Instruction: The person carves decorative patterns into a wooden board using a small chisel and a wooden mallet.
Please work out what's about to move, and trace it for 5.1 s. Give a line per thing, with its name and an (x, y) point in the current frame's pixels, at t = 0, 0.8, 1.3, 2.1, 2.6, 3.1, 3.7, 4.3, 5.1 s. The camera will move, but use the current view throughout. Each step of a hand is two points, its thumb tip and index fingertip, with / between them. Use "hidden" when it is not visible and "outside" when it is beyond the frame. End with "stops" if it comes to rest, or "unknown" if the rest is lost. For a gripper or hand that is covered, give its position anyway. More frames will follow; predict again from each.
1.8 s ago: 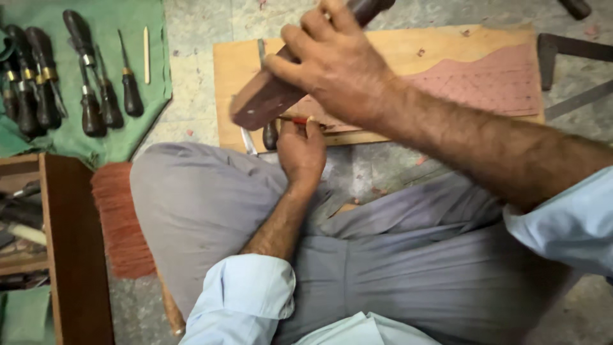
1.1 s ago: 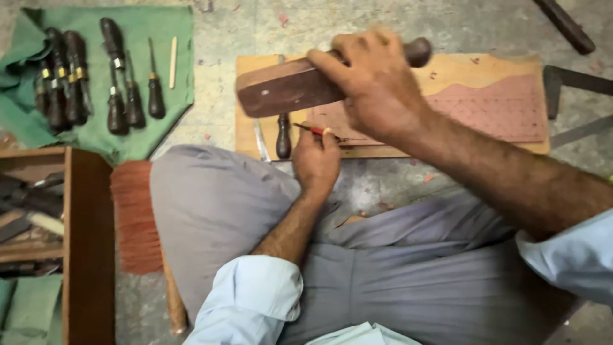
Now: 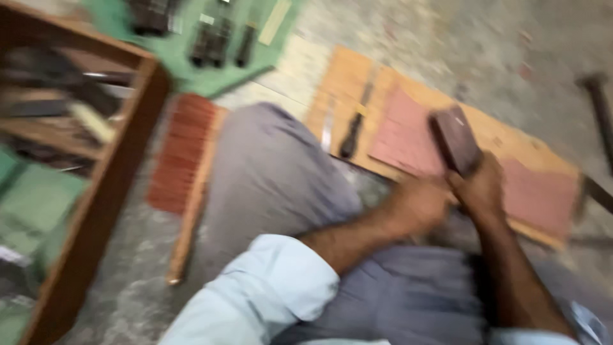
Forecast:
dark wooden mallet: (458, 146) (490, 160) (489, 164) (492, 169) (533, 194) (513, 190) (523, 188) (512, 189) (503, 185)
small red-handled chisel: hidden (439, 168) (436, 166) (431, 162) (454, 162) (460, 178) (455, 181) stops
left hand: (439, 213)/(440, 207) (430, 176)/(429, 169) (421, 198)/(424, 195) (429, 171)/(434, 167) (442, 163)/(460, 165) (444, 177)/(463, 188) (443, 180)/(456, 191) (442, 181)/(454, 191) (442, 183)/(450, 193)
right hand: (446, 176)/(466, 165) (475, 189)/(505, 180) (475, 190)/(506, 182) (477, 192)/(512, 187) (500, 198)/(527, 195) (482, 193)/(510, 190) (482, 192)/(530, 181) (473, 199)/(532, 180) (471, 204)/(526, 179)

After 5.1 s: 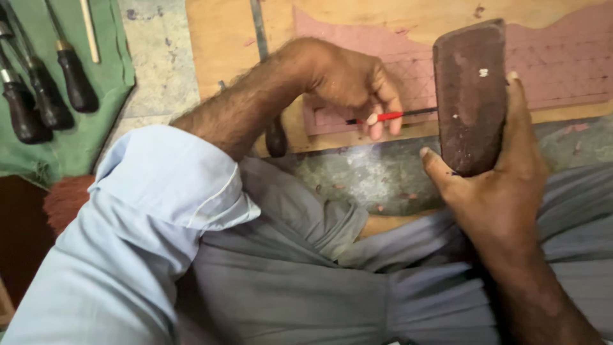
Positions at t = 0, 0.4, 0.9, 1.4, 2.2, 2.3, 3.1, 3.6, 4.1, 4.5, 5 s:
dark wooden mallet: (471, 107) (507, 109) (460, 113) (501, 111) (497, 57) (488, 60) (467, 75) (518, 61) (465, 94) (469, 97) (464, 90)
small red-handled chisel: (389, 116) (389, 117) (379, 116) (380, 120) (390, 59) (389, 71) (387, 90) (390, 86) (382, 95) (380, 92) (380, 89)
left hand: (374, 127)/(392, 134) (370, 123)/(390, 132) (365, 126)/(385, 135) (360, 126)/(380, 133) (363, 77)/(399, 70) (363, 88)/(398, 85) (363, 96)/(389, 105) (365, 91)/(389, 103) (363, 98)/(382, 108) (358, 96)/(375, 107) (361, 93)/(378, 103)
right hand: (429, 155)/(513, 84) (432, 150)/(520, 83) (422, 157)/(501, 89) (431, 152)/(504, 94) (447, 101)/(510, 20) (443, 108)/(502, 34) (437, 117)/(515, 51) (446, 112)/(530, 44) (424, 136)/(501, 71) (426, 133)/(498, 73) (433, 128)/(501, 72)

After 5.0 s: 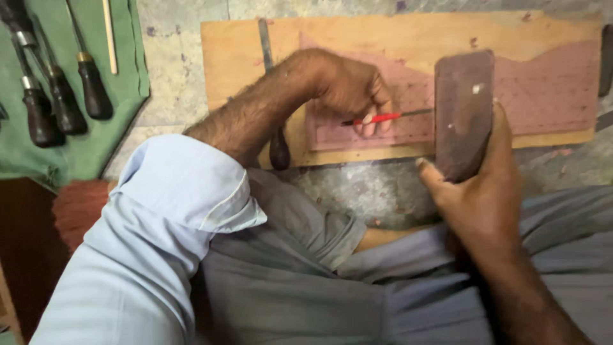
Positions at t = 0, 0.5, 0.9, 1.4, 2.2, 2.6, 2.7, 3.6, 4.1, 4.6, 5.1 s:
dark wooden mallet: (464, 125) (522, 106) (458, 116) (513, 112) (444, 128) (475, 121) (481, 120) (499, 80) (483, 84) (520, 78) (459, 96)
small red-handled chisel: (385, 117) (385, 111) (382, 116) (376, 116) (364, 120) (370, 110) (369, 97) (383, 72) (384, 89) (382, 97) (379, 98)
left hand: (367, 119)/(382, 130) (368, 119)/(382, 127) (358, 116)/(375, 130) (352, 120)/(369, 133) (344, 121)/(361, 135) (348, 115)/(365, 123) (351, 104)/(366, 109) (360, 87)/(383, 83) (357, 97)/(382, 104) (355, 100)/(381, 109) (356, 101)/(382, 113)
right hand: (434, 157)/(498, 111) (446, 143)/(530, 100) (430, 154)/(503, 104) (435, 150)/(504, 110) (406, 162)/(466, 107) (424, 154)/(482, 109) (430, 150)/(490, 106) (446, 114)/(507, 60) (436, 122)/(493, 59) (443, 121)/(531, 65) (432, 137)/(504, 77)

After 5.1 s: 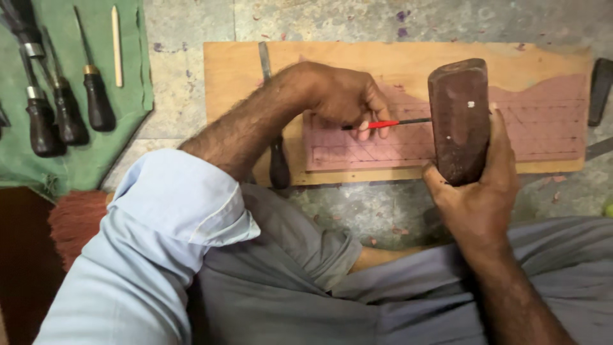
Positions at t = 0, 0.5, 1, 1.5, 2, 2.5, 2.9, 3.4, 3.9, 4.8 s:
dark wooden mallet: (461, 127) (527, 119) (467, 126) (462, 127) (518, 122) (498, 124) (481, 126) (512, 119) (469, 134) (489, 85)
small red-handled chisel: (383, 124) (385, 124) (385, 124) (384, 123) (386, 120) (384, 119) (383, 121) (377, 117) (373, 123) (385, 67)
left hand: (361, 126)/(385, 138) (360, 125)/(382, 136) (365, 132)/(384, 138) (361, 130)/(381, 136) (360, 128)/(378, 136) (361, 126)/(377, 134) (359, 129)/(371, 134) (353, 127)/(372, 136) (350, 127)/(367, 135) (363, 79)/(383, 83)
right hand: (434, 164)/(503, 111) (453, 156)/(534, 122) (435, 163)/(507, 115) (429, 162)/(505, 119) (434, 160)/(506, 122) (435, 155)/(511, 122) (437, 161)/(516, 131) (432, 154)/(515, 131) (417, 164)/(483, 119) (445, 117)/(506, 69)

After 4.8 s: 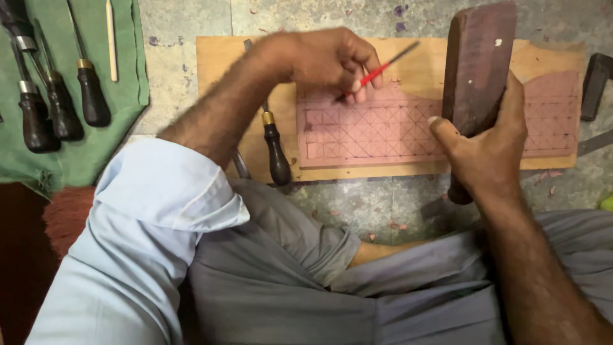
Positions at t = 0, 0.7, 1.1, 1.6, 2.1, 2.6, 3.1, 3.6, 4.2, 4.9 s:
dark wooden mallet: (476, 88) (467, 92) (444, 101) (468, 100) (504, 96) (473, 107) (441, 109) (435, 113) (466, 110) (477, 102)
small red-handled chisel: (374, 74) (379, 90) (371, 103) (379, 102) (373, 100) (368, 104) (365, 101) (365, 106) (364, 96) (367, 104)
left hand: (352, 85)/(372, 89) (357, 102)/(377, 104) (356, 113)/(368, 117) (351, 106)/(371, 116) (348, 107)/(365, 116) (340, 111)/(362, 118) (344, 113)/(364, 117) (340, 111)/(358, 118) (344, 106)/(363, 111) (347, 115)/(367, 115)
right hand: (435, 121)/(491, 72) (426, 123)/(478, 76) (431, 137)/(488, 85) (430, 142)/(501, 97) (427, 139)/(496, 100) (418, 140)/(488, 101) (416, 144)/(476, 101) (410, 144)/(476, 106) (417, 137)/(473, 108) (414, 137)/(481, 98)

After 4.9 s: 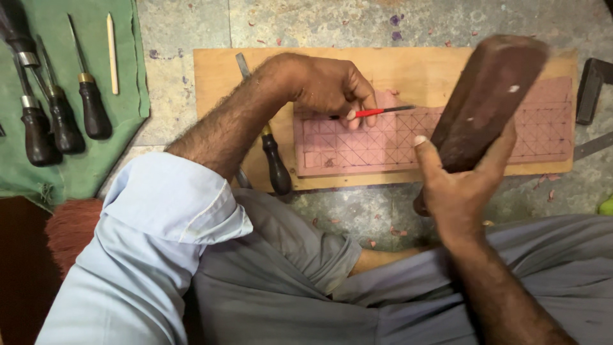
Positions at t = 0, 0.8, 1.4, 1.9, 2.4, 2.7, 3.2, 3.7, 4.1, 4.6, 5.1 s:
dark wooden mallet: (482, 111) (434, 123) (433, 64) (352, 36) (310, 62) (303, 59) (313, 59) (421, 73) (489, 124) (451, 118) (445, 106)
small red-handled chisel: (369, 112) (337, 44) (283, 97) (289, 95) (292, 95) (295, 93) (302, 94) (306, 87) (238, 75) (263, 90) hidden
left hand: (349, 124)/(369, 123) (328, 64)/(352, 54) (307, 97)/(291, 90) (307, 93)/(296, 88) (308, 94)/(301, 93) (313, 95)/(305, 94) (316, 96)/(310, 94) (327, 86)/(322, 80) (263, 80)/(260, 79) (281, 91)/(273, 87) (310, 181)/(331, 165)
right hand: (417, 146)/(485, 107) (404, 160)/(447, 114) (431, 110)/(455, 12) (380, 79)/outside (358, 58)/(309, 29) (354, 52)/(305, 27) (359, 49)/(311, 23) (429, 115)/(446, 34) (485, 175)/(520, 109) (452, 174)/(482, 102) (454, 157)/(478, 102)

